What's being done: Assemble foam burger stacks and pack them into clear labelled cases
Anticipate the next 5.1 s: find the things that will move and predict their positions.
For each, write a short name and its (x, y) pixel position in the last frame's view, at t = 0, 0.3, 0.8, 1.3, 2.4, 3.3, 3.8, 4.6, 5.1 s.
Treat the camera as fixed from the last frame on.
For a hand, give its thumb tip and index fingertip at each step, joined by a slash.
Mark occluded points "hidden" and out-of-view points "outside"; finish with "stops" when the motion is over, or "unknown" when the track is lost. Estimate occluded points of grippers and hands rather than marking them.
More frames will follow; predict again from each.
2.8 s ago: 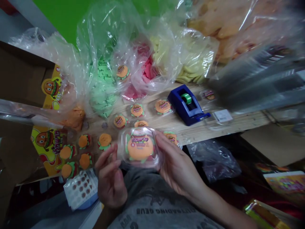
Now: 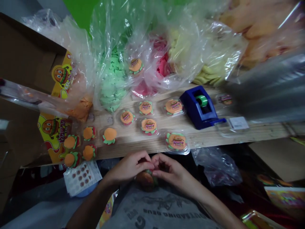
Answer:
foam burger in clear labelled case: (146, 178) (150, 174) (161, 188) (161, 173) (177, 169) (135, 133) (136, 133) stops
foam burger in clear labelled case: (110, 135) (110, 135) (110, 135) (110, 135) (110, 135) (110, 135) (135, 149) (151, 165) (153, 168)
left hand: (149, 164)/(147, 167) (138, 160)/(138, 162) (160, 170)/(159, 176) (152, 161)/(149, 160) (154, 152)/(153, 156) (116, 136)/(104, 127) (141, 154)/(133, 134) (167, 188)/(154, 147) (163, 192)/(146, 144)
right hand: (151, 173)/(154, 170) (159, 169)/(161, 170) (161, 176)/(166, 176) (167, 166)/(164, 166) (183, 149)/(176, 153) (141, 137)/(139, 127) (145, 131)/(125, 133) (165, 133)/(142, 139) (154, 143)/(144, 142)

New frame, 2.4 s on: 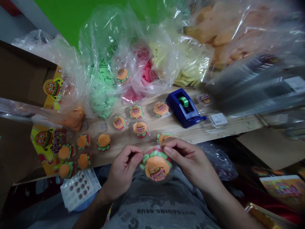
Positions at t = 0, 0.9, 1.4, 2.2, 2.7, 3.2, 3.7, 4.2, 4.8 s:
foam burger in clear labelled case: (157, 165) (128, 136) stops
foam burger in clear labelled case: (103, 141) (104, 141) (123, 152) (132, 163) (133, 165) (130, 162) (130, 161) (131, 162) (136, 158)
left hand: (139, 153)/(140, 157) (110, 141)/(97, 134) (130, 156)/(121, 138) (147, 183)/(135, 148) (143, 186)/(125, 145) (141, 172)/(135, 149) (142, 179)/(135, 150) (111, 165)/(108, 132) (140, 190)/(130, 147)
right hand: (161, 147)/(158, 152) (131, 140)/(129, 131) (129, 134)/(113, 137) (142, 134)/(125, 141) (134, 144)/(127, 144) (139, 136)/(123, 138) (138, 140)/(124, 140) (136, 155)/(124, 142) (148, 126)/(122, 134)

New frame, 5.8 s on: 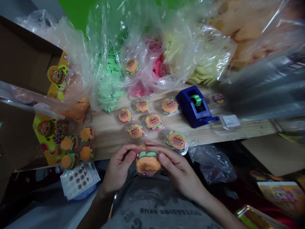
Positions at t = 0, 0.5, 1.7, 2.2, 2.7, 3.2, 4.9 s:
foam burger in clear labelled case: (148, 163) (144, 168) (181, 181) (187, 173) (177, 169) (171, 166) (170, 172)
left hand: (134, 152)/(139, 150) (139, 158)/(142, 161) (160, 170)/(155, 145) (189, 220)/(182, 147) (183, 215)/(181, 146) (163, 189)/(174, 152) (163, 204)/(159, 178)
right hand: (157, 154)/(145, 148) (154, 168)/(146, 163) (215, 158)/(164, 151) outside/(173, 135) (192, 227)/(170, 134) (173, 204)/(164, 137) (193, 203)/(174, 142)

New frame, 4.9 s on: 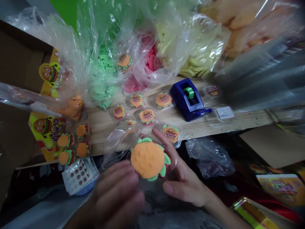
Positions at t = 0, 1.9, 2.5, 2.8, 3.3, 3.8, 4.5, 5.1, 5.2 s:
foam burger in clear labelled case: (149, 160) (152, 153) (151, 150) (150, 157) (150, 169) (148, 177) (146, 167) (144, 165) (146, 172)
right hand: (167, 187)/(155, 132) (174, 156)/(156, 126) (171, 139)/(152, 124) (172, 147)/(156, 134) (158, 163)/(147, 156) (157, 166)/(156, 171) (157, 164)/(159, 166) (155, 161)/(153, 161) (152, 163)/(150, 162)

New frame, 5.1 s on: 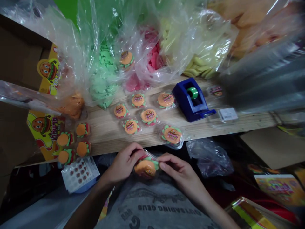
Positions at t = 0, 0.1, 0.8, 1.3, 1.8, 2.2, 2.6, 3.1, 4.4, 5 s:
foam burger in clear labelled case: (146, 167) (148, 174) (149, 171) (146, 170) (141, 170) (141, 166) (146, 172) (143, 170) (142, 154) (110, 133)
left hand: (144, 152)/(144, 157) (147, 155)/(147, 160) (127, 144)/(127, 149) (136, 154)/(138, 159) (141, 154)/(141, 157) (128, 154)/(131, 157) (144, 157)/(143, 158) (135, 154)/(137, 159) (118, 152)/(119, 140) (100, 151)/(96, 141)
right hand: (158, 164)/(155, 163) (154, 165)/(152, 164) (164, 151)/(161, 150) (155, 161)/(151, 159) (148, 170)/(146, 166) (152, 167)/(150, 165) (151, 163)/(151, 166) (153, 166)/(149, 158) (161, 148)/(158, 146) (117, 148)/(125, 146)

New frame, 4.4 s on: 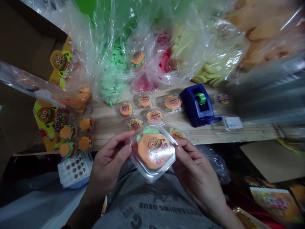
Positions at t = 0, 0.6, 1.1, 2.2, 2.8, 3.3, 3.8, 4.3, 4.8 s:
foam burger in clear labelled case: (153, 150) (124, 127) (104, 127) (107, 116) stops
foam burger in clear labelled case: (86, 124) (86, 124) (86, 124) (89, 123) (83, 125) (123, 146) (129, 156) (129, 162) (129, 142)
left hand: (130, 146)/(131, 134) (109, 144)/(105, 134) (93, 139)/(91, 135) (96, 126)/(78, 116) (92, 128)/(74, 117) (128, 161)/(106, 129) (129, 192)/(115, 129) (100, 107)/(116, 99) (133, 159)/(127, 133)
right hand: (175, 145)/(169, 145) (129, 142)/(135, 141) (106, 134)/(114, 133) (112, 139)/(116, 136) (108, 135)/(109, 133) (139, 119)/(116, 125) (138, 147)/(128, 134) (140, 129)/(120, 140) (150, 119)/(122, 125)

